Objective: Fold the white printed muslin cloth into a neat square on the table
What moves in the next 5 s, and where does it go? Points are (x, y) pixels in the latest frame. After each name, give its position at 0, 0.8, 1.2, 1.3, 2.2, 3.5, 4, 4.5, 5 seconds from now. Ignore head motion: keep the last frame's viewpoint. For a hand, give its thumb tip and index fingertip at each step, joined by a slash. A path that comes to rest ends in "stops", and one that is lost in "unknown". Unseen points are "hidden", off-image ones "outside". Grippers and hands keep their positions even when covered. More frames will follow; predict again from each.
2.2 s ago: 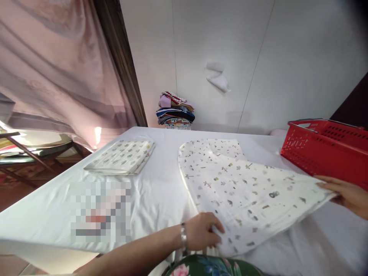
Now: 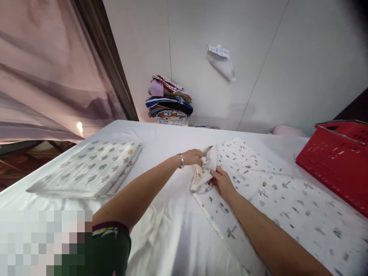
white muslin cloth with small printed motifs: (265, 195) (252, 191) (257, 196) (257, 198) (252, 196) (231, 191) (233, 191) (234, 189) (239, 194)
left hand: (201, 163)/(202, 163) (183, 162)/(180, 162) (181, 160)/(178, 161) (181, 159)/(177, 160) (177, 153)/(173, 163) (175, 156)/(172, 161) stops
right hand: (210, 171)/(209, 170) (205, 202)/(198, 192) (211, 238)/(202, 214) (220, 245)/(211, 220) (244, 218)/(238, 220) (219, 142)/(219, 142) (227, 148)/(229, 144) (222, 144)/(224, 141) (215, 159)/(216, 152)

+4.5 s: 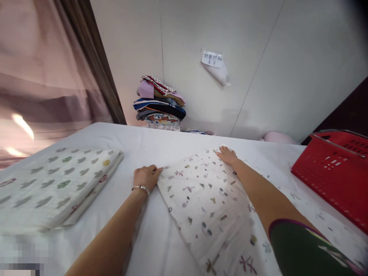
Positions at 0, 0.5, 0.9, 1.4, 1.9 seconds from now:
white muslin cloth with small printed motifs: (230, 205) (236, 214) (250, 220) (254, 227) (250, 224)
right hand: (216, 153)/(218, 149) (209, 172)/(210, 162) outside/(190, 259) outside outside

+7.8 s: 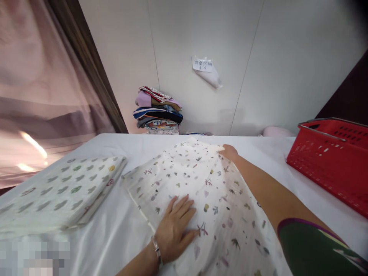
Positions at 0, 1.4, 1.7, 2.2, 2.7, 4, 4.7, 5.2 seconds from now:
white muslin cloth with small printed motifs: (198, 192) (205, 201) (207, 200) (203, 190) (205, 188) stops
left hand: (196, 234)/(199, 211) (195, 227)/(198, 208) (200, 217)/(198, 204) (289, 205)/(277, 192) (275, 184)/(273, 185) (277, 178)/(272, 181) (275, 183)/(275, 187) (275, 178)/(271, 174)
right hand: (219, 154)/(222, 151) (255, 183)/(254, 173) (295, 185)/(293, 185) (291, 188)/(288, 179) (289, 182)/(286, 178) (289, 184)/(289, 176) (286, 181)/(282, 179) (290, 179)/(284, 178)

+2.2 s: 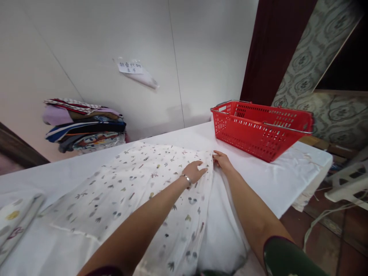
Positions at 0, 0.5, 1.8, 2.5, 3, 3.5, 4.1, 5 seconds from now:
left hand: (206, 169)/(203, 163) (204, 158)/(205, 159) (204, 154)/(203, 157) (203, 157)/(204, 160) (200, 154)/(200, 152) (200, 155)/(200, 152) (202, 156)/(201, 155) (203, 155)/(202, 156)
right hand: (214, 156)/(213, 151) (211, 153)/(211, 151) (208, 154)/(209, 149) (206, 153)/(206, 153) stops

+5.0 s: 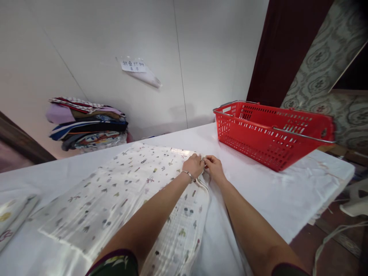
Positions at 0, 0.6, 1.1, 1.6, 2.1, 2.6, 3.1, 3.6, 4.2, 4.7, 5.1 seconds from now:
white muslin cloth with small printed motifs: (140, 192) (139, 192) (139, 192) (140, 193) (140, 191) (140, 192) (139, 193) (146, 196) (145, 200) (147, 197) (145, 197)
left hand: (203, 161)/(202, 161) (201, 162)/(199, 165) (201, 161)/(200, 164) (202, 161)/(201, 164) (201, 160)/(201, 166) (202, 161)/(201, 162) (204, 166)/(204, 162) (215, 197)/(216, 189) (215, 224)/(219, 216) (200, 205)/(203, 209) (184, 232)/(191, 233)
right hand: (204, 159)/(204, 159) (204, 159)/(203, 160) (205, 158)/(203, 159) (205, 158)/(203, 159) (205, 159)/(203, 159) (203, 159)/(203, 159) (206, 158)/(207, 159) (211, 158)/(211, 159) stops

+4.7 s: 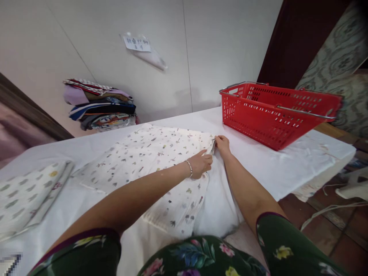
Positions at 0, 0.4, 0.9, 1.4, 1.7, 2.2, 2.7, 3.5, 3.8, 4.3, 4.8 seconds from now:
white muslin cloth with small printed motifs: (158, 165) (157, 164) (157, 169) (157, 172) (155, 169) (156, 171) (167, 173) (171, 173) (162, 164) (152, 163) (144, 164)
left hand: (203, 172)/(205, 175) (189, 190)/(195, 191) (183, 228)/(185, 228) (181, 242)/(174, 243) (173, 218)/(177, 215) (193, 233)/(190, 240) (196, 224)/(203, 212) (109, 158)/(107, 160) (81, 148)/(79, 150) (90, 153)/(88, 153) (146, 199)/(149, 197)

